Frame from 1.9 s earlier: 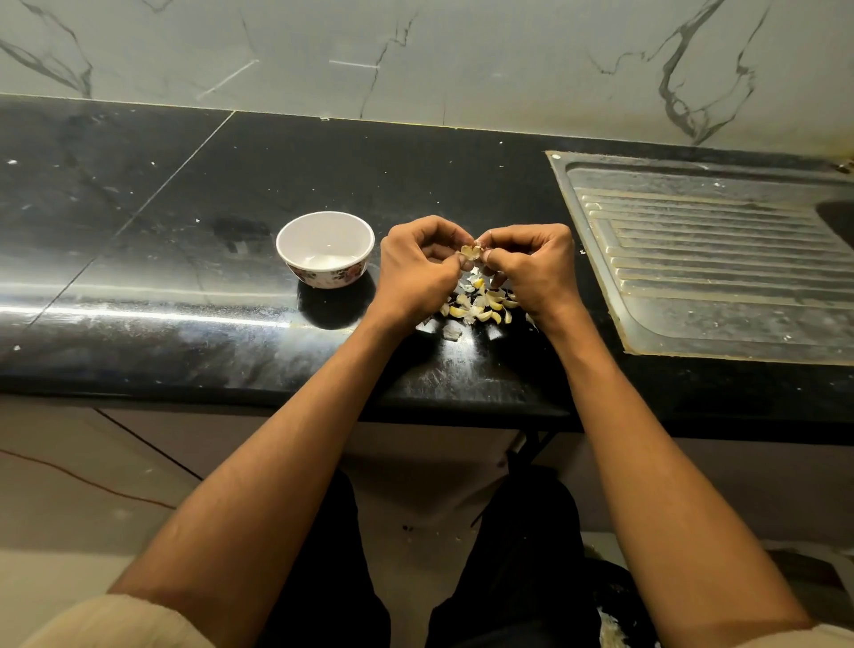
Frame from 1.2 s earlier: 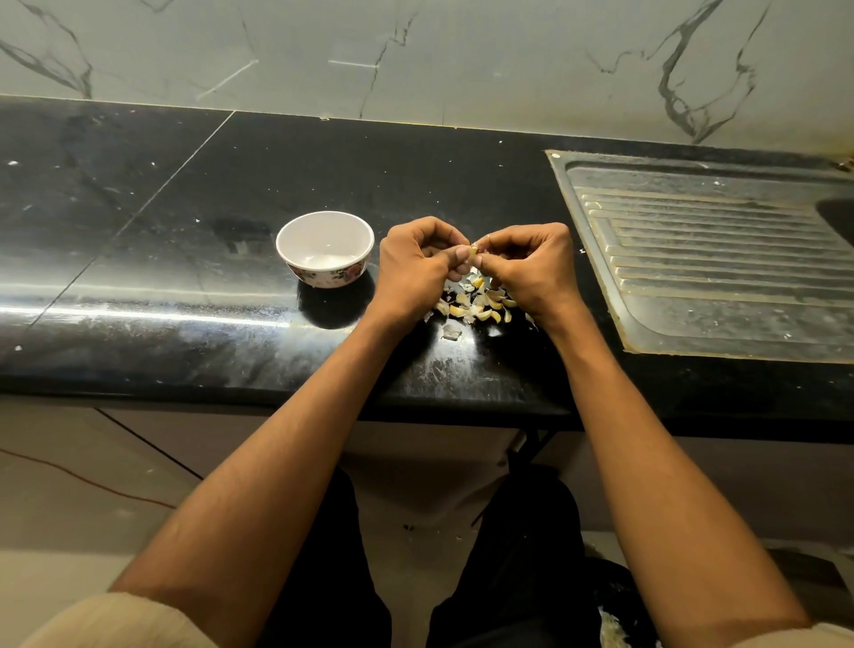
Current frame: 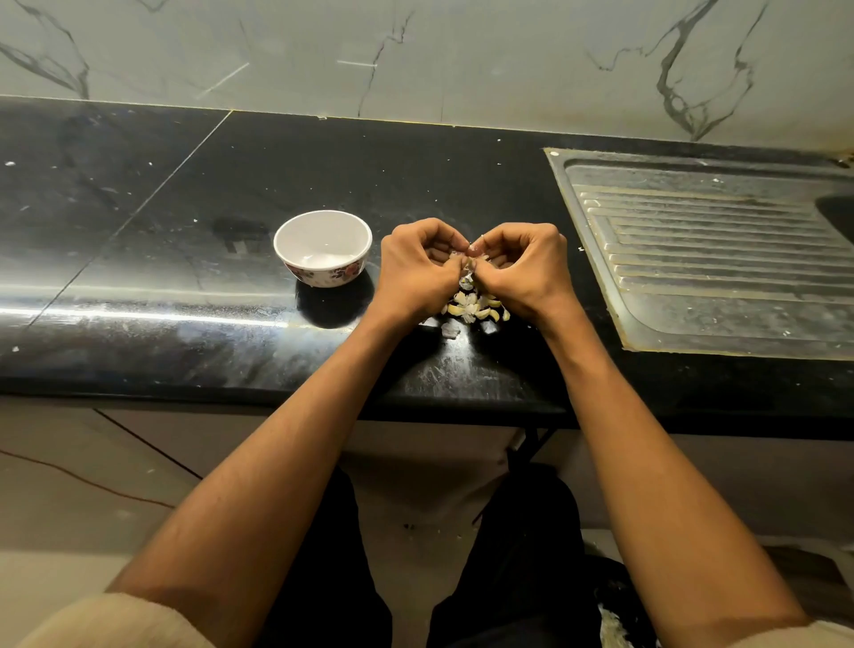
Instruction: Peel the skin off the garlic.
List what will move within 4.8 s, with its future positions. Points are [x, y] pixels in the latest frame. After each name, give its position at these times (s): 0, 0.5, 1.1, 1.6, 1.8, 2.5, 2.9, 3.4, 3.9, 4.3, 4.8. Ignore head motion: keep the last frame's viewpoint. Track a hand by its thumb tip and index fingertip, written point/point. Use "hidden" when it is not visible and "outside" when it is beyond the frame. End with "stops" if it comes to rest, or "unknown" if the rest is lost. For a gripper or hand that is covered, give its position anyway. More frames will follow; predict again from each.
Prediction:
pile of unpeeled garlic cloves: [474, 306] [474, 306] [474, 306] [474, 306] [474, 306] [474, 306] [474, 306] [464, 299] [450, 298] [455, 302] [458, 296]
left hand: [459, 262]/[462, 255] [466, 259]/[464, 254] [452, 266]/[464, 248] [446, 261]/[457, 248] [443, 259]/[456, 246] [440, 260]/[455, 239] [426, 279]/[446, 246] [434, 320]/[448, 266] [439, 316]/[440, 258] [483, 334]/[448, 252] [461, 313]/[474, 261]
right hand: [469, 262]/[472, 255] [471, 260]/[475, 256] [474, 262]/[473, 256] [471, 263]/[471, 253] [475, 269]/[472, 249] [531, 292]/[519, 274] [521, 304]/[512, 271] [506, 310]/[491, 290] [475, 299]/[467, 279] [472, 300]/[467, 288] [478, 298]/[477, 293]

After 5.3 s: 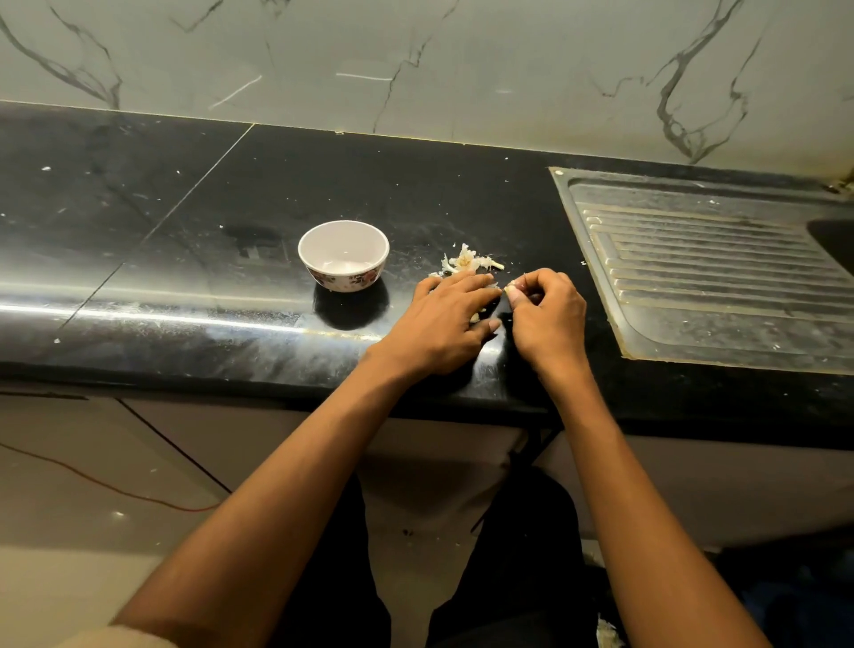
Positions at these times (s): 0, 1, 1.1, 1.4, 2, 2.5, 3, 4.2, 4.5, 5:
papery garlic skin with stem: [468, 262] [468, 262] [468, 262] [460, 260] [463, 252] [445, 248] [479, 248] [486, 246] stops
left hand: [496, 319]/[497, 298] [454, 306]/[456, 291] [451, 301]/[453, 282] [432, 284]/[438, 255] [437, 292]/[445, 253] [435, 278]/[423, 235] [445, 282]/[446, 244] [467, 268]/[463, 257] [467, 269]/[464, 256] [459, 280]/[469, 262]
right hand: [515, 288]/[512, 290] [504, 287]/[502, 291] [500, 282]/[500, 287] [469, 267]/[471, 273] [469, 267]/[465, 272] [436, 249]/[437, 253] [484, 259]/[490, 255] [480, 275]/[475, 269] [476, 273]/[473, 271] [478, 274]/[478, 288]

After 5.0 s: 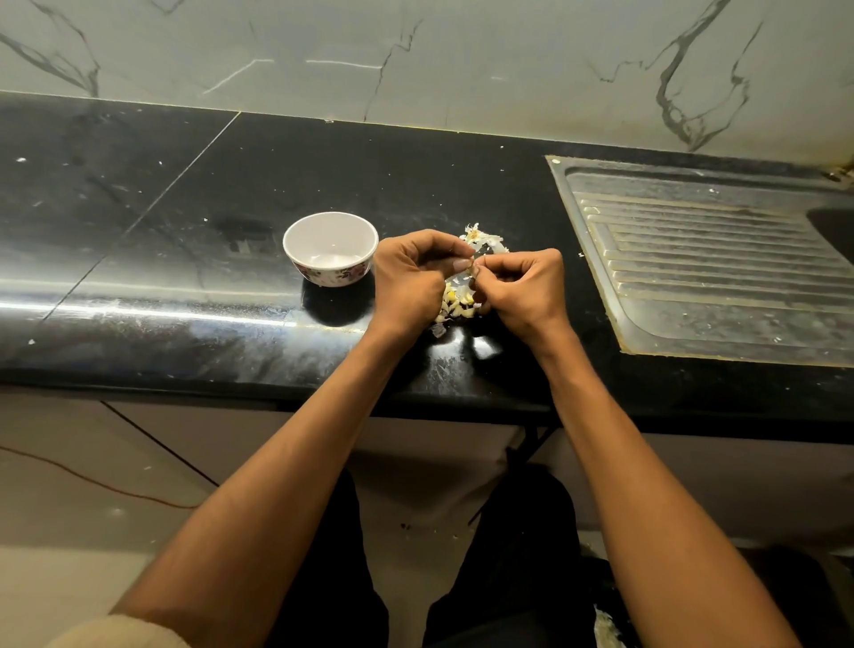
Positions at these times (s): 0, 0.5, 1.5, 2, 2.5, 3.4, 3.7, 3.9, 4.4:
single garlic clove: [474, 265] [481, 266] [485, 260] [475, 259] [474, 260] [465, 253] stops
left hand: [453, 274]/[463, 255] [464, 264]/[470, 251] [468, 267]/[473, 255] [464, 253]/[467, 248] [467, 254]/[472, 253] [463, 251]/[462, 248] [459, 248]/[458, 248] [460, 250]/[461, 251] [463, 255]/[467, 257]
right hand: [472, 268]/[473, 282] [478, 271]/[471, 273] [486, 264]/[482, 270] [481, 264]/[475, 268] [476, 263]/[472, 269] [495, 264]/[499, 232] [482, 250]/[487, 225] [465, 262]/[473, 253] [467, 258]/[474, 267]

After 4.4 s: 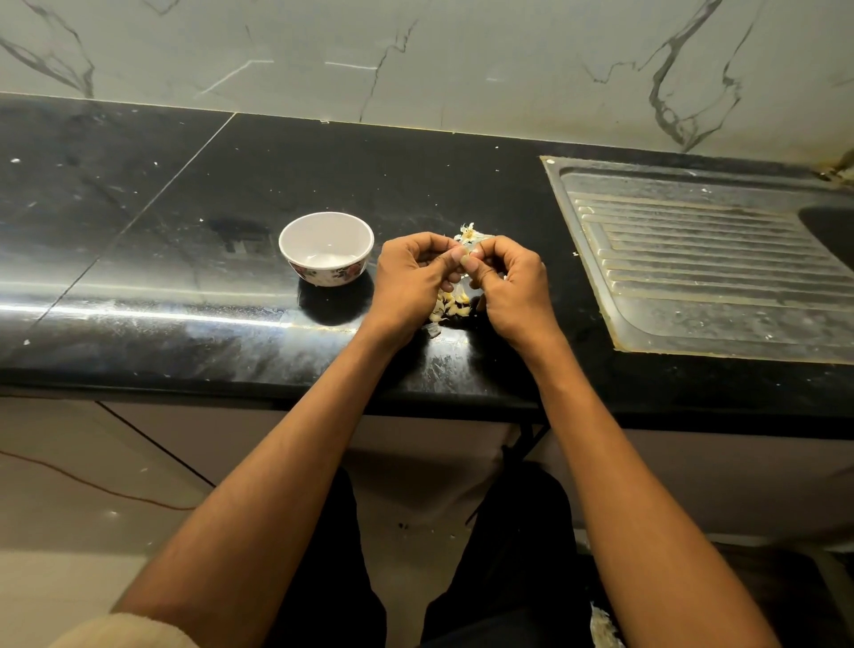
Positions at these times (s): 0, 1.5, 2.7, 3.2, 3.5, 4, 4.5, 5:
right hand: [462, 257]/[469, 267] [491, 261]/[490, 240] [467, 269]/[463, 270] [474, 266]/[468, 265] [470, 265]/[465, 265] [475, 264]/[468, 273] [466, 262]/[465, 268] [468, 264]/[470, 272]

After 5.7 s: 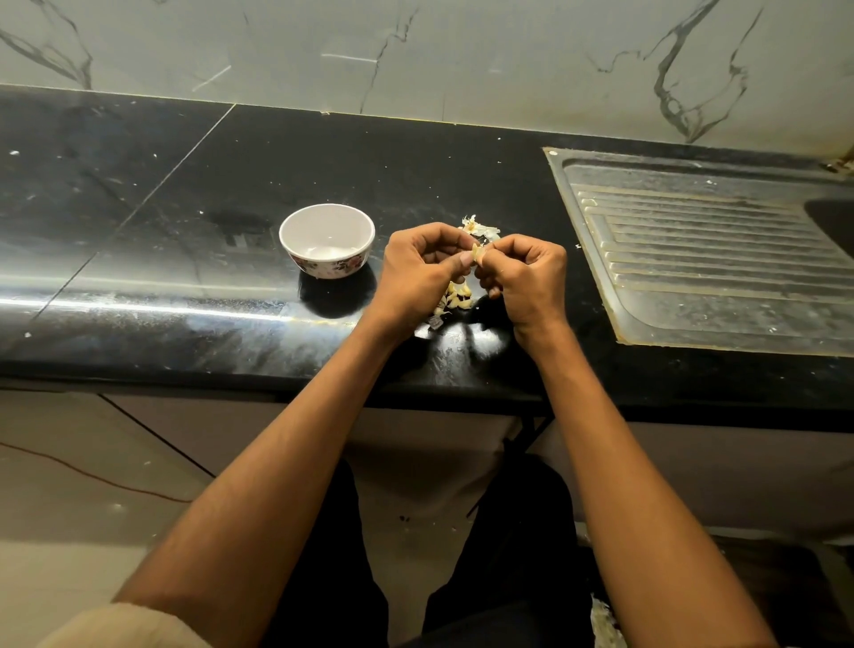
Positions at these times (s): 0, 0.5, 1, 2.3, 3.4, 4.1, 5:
right hand: [478, 254]/[476, 263] [481, 254]/[477, 262] [476, 251]/[471, 247] [482, 249]/[475, 246] [476, 251]/[472, 250] [487, 234]/[484, 254] [471, 237]/[475, 228]

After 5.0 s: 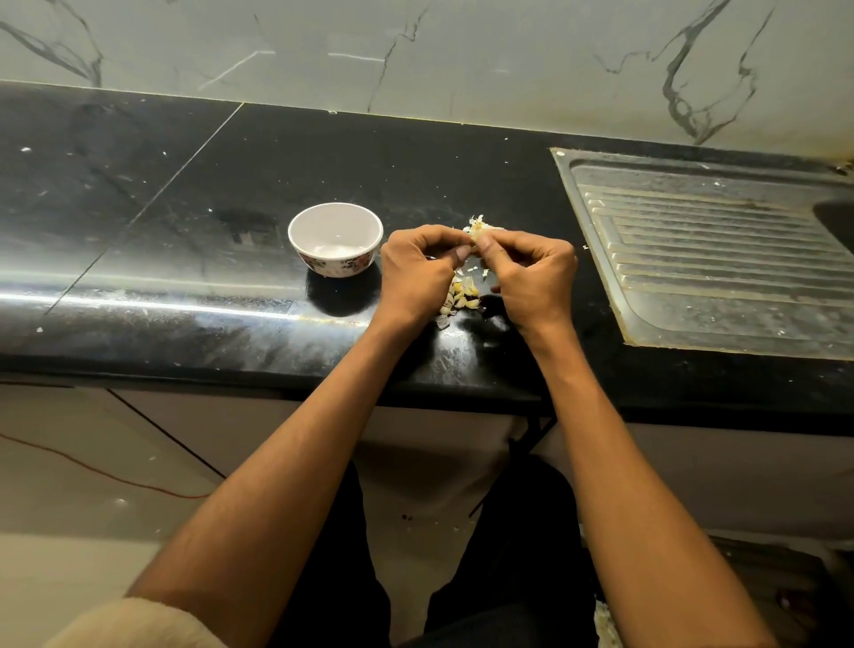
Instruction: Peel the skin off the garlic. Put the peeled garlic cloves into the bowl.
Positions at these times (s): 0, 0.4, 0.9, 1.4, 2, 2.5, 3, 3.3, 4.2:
single garlic clove: [474, 246] [472, 247] [394, 202] [366, 208] [332, 251] stops
single garlic clove: hidden hidden hidden hidden hidden hidden hidden [469, 283] [476, 246]
left hand: [466, 252]/[471, 243] [466, 253]/[462, 241] [437, 249]/[447, 238] [429, 248]/[437, 238] [430, 250]/[447, 225] [438, 250]/[450, 228] [447, 254]/[455, 229] [450, 258]/[458, 228] [471, 256]/[469, 238]
right hand: [479, 237]/[483, 228] [472, 249]/[476, 243] [395, 203]/[395, 192] [377, 209]/[361, 197] [470, 268]/[466, 255] [470, 289]/[465, 278] [477, 286]/[471, 271] [477, 287]/[465, 277] [473, 243]/[479, 244]

